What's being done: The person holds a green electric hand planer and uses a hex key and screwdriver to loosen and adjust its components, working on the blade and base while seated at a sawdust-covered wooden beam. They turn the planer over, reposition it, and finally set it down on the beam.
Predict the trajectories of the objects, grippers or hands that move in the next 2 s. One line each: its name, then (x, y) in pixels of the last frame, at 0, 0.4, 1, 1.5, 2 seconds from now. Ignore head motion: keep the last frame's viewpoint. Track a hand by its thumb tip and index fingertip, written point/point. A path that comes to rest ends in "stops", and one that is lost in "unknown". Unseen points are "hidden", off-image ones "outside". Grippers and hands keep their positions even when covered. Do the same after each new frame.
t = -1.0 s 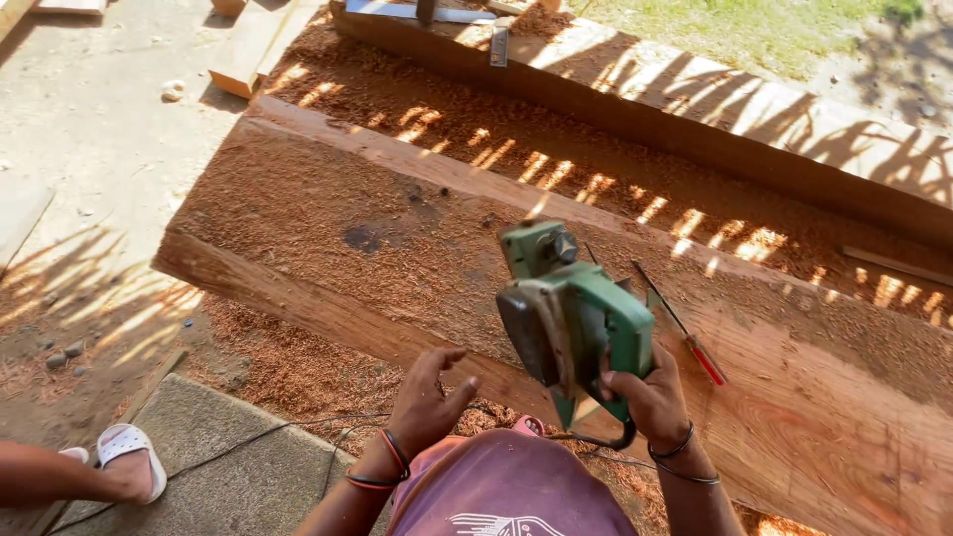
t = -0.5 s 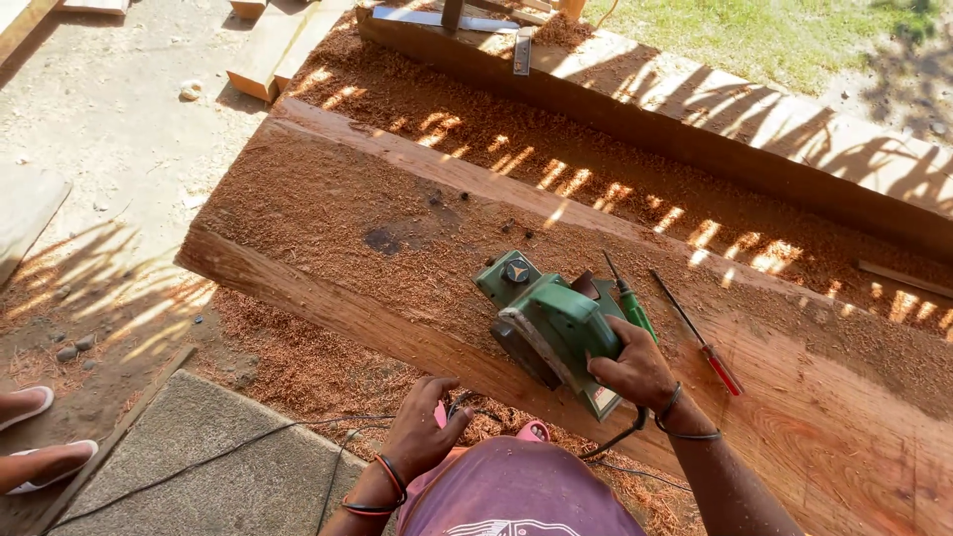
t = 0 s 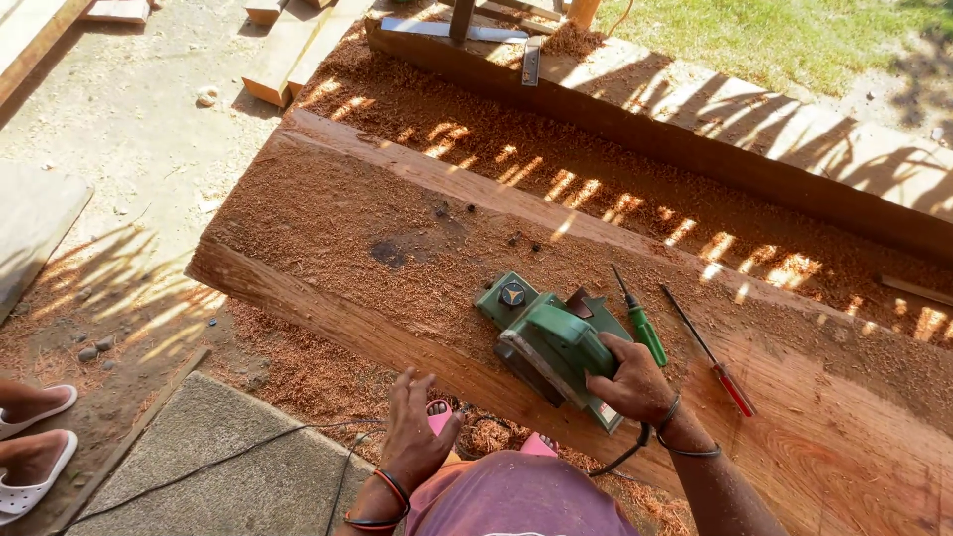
green electric hand planer: (554, 345) (574, 337) stops
left hand: (456, 415)/(428, 378) (454, 364)/(387, 314) (455, 360)/(385, 293) (458, 363)/(386, 298) (461, 371)/(390, 309)
right hand: (591, 379)/(586, 358) (713, 359)/(723, 336) (858, 445)/(892, 450) (857, 443)/(894, 451) (548, 211)/(546, 201)

